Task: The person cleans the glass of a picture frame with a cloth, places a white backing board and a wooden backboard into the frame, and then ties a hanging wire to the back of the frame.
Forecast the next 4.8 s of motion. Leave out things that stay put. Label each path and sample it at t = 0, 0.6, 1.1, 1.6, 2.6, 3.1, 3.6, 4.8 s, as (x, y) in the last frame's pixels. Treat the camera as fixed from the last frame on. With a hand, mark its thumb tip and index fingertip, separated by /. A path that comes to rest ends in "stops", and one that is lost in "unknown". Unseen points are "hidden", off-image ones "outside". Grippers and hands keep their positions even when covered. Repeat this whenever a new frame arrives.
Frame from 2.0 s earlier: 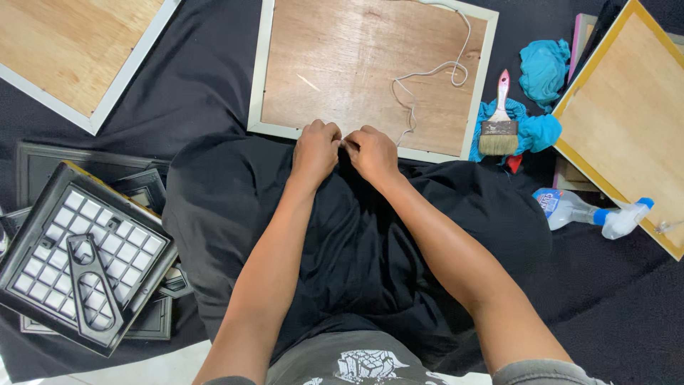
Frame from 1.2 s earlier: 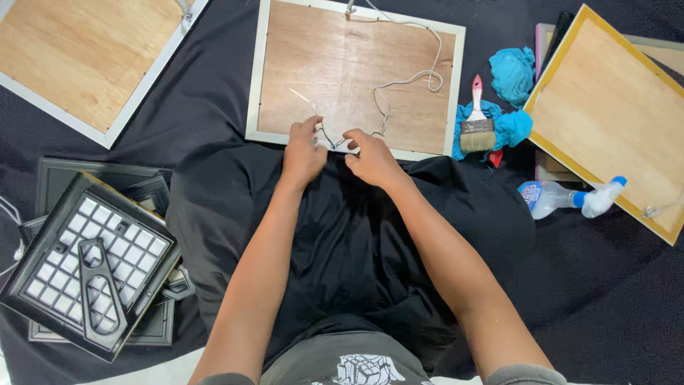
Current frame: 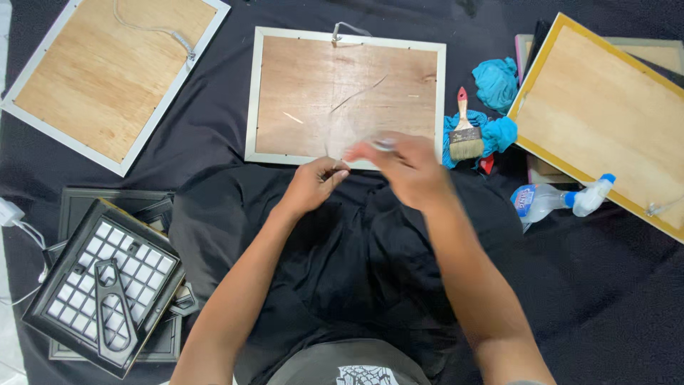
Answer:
white hanging cord: (358, 94) (407, 176) (426, 173) (383, 185) (339, 171) (335, 169) (320, 157) (327, 150)
left hand: (343, 174)/(342, 165) (334, 161)/(333, 159) (337, 151)/(329, 144) (331, 124)/(321, 125) (272, 114)/(249, 102) (277, 110)/(255, 100) (278, 94)/(274, 97) (329, 162)/(331, 158)
right hand: (366, 150)/(356, 155) outside outside (482, 68)/outside (343, 166)/(347, 169) (337, 159)/(342, 166) (323, 162)/(324, 163) (331, 153)/(330, 152)

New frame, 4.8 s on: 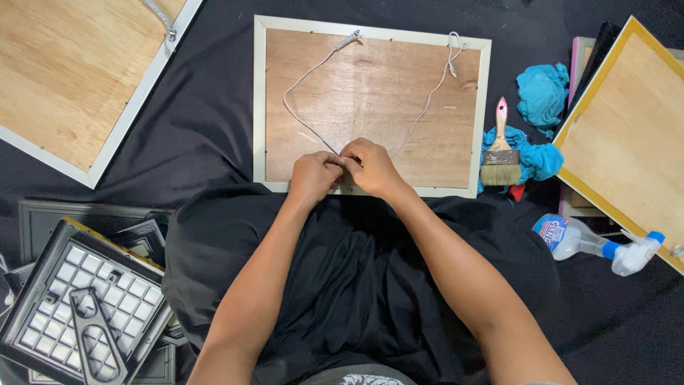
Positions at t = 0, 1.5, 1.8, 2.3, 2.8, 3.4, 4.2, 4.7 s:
white hanging cord: (339, 155) (328, 164) (329, 161) (333, 160) (330, 161) (330, 155) (334, 160) (337, 158)
left hand: (340, 169)/(342, 163) (323, 162)/(321, 165) (331, 171)/(328, 168) (329, 165)/(327, 161) (322, 165)/(320, 160) (325, 160)/(323, 157) stops
right hand: (344, 160)/(343, 158) (331, 168)/(330, 171) (332, 164)/(332, 167) (331, 166)/(340, 156) (333, 168)/(340, 169) (338, 155)/(335, 154) (325, 173)/(339, 167) (339, 166)/(346, 163)

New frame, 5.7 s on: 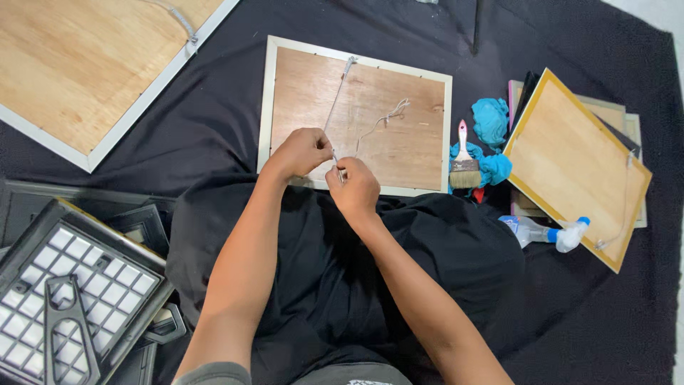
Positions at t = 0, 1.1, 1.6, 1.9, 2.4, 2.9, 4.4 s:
left hand: (329, 153)/(325, 151) (330, 156)/(326, 154) (325, 161)/(322, 162) (326, 162)/(321, 161) (327, 164)/(325, 162) (329, 167)/(331, 163) (322, 161)/(318, 162)
right hand: (333, 168)/(338, 165) (428, 106)/(417, 119) (336, 168)/(334, 150) (333, 166)/(334, 164) (333, 163)/(332, 163) (331, 168)/(330, 167) (432, 136)/(442, 123)

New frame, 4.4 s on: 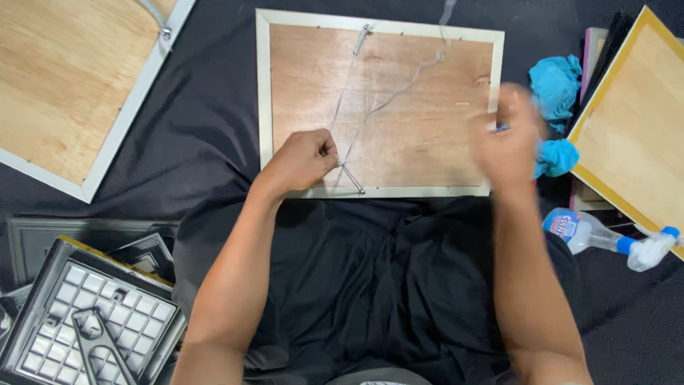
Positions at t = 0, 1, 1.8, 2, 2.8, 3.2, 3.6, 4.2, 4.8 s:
right hand: (477, 117)/(492, 99) (341, 171)/(346, 158) (346, 166)/(345, 157) (348, 164)/(346, 157) (346, 171)/(353, 170) (349, 193)/(355, 194) (524, 83)/(506, 75) (346, 163)/(346, 156) (339, 169)/(339, 156)

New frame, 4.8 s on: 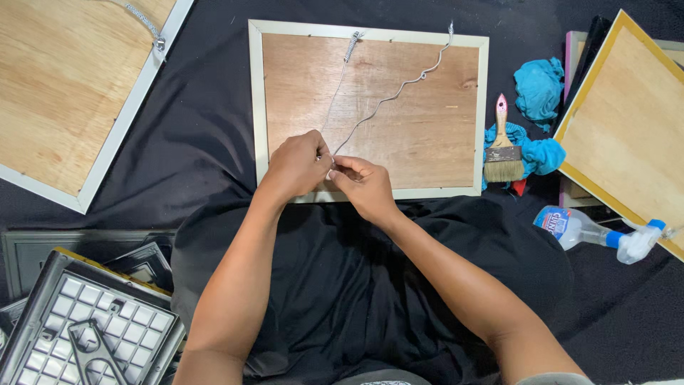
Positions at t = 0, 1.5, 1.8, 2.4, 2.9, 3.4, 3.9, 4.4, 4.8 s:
white hanging cord: (336, 153) (339, 159) (342, 159) (344, 159) (351, 162) (340, 156) (338, 155) (343, 157) (344, 158)
right hand: (333, 173)/(332, 161) (333, 173)/(344, 173) (338, 174)/(345, 176) (428, 135)/(423, 140) (360, 157)/(357, 154) (340, 163)/(341, 157) (330, 178)/(330, 165) (330, 180)/(329, 178) (338, 173)/(343, 167)

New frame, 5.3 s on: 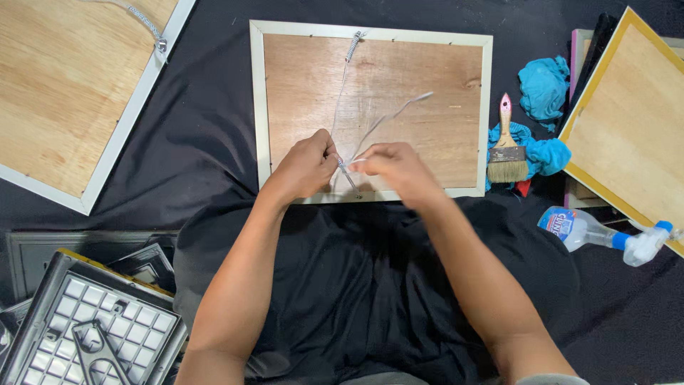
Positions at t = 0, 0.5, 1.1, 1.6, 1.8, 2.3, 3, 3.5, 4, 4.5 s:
right hand: (367, 164)/(363, 168) (430, 113)/(430, 108) (343, 162)/(345, 159) (332, 178)/(334, 167) (333, 176)/(337, 168) (331, 178)/(345, 172) (340, 173)/(347, 172) (367, 165)/(361, 174) (508, 84)/(502, 95) (412, 119)/(406, 118)

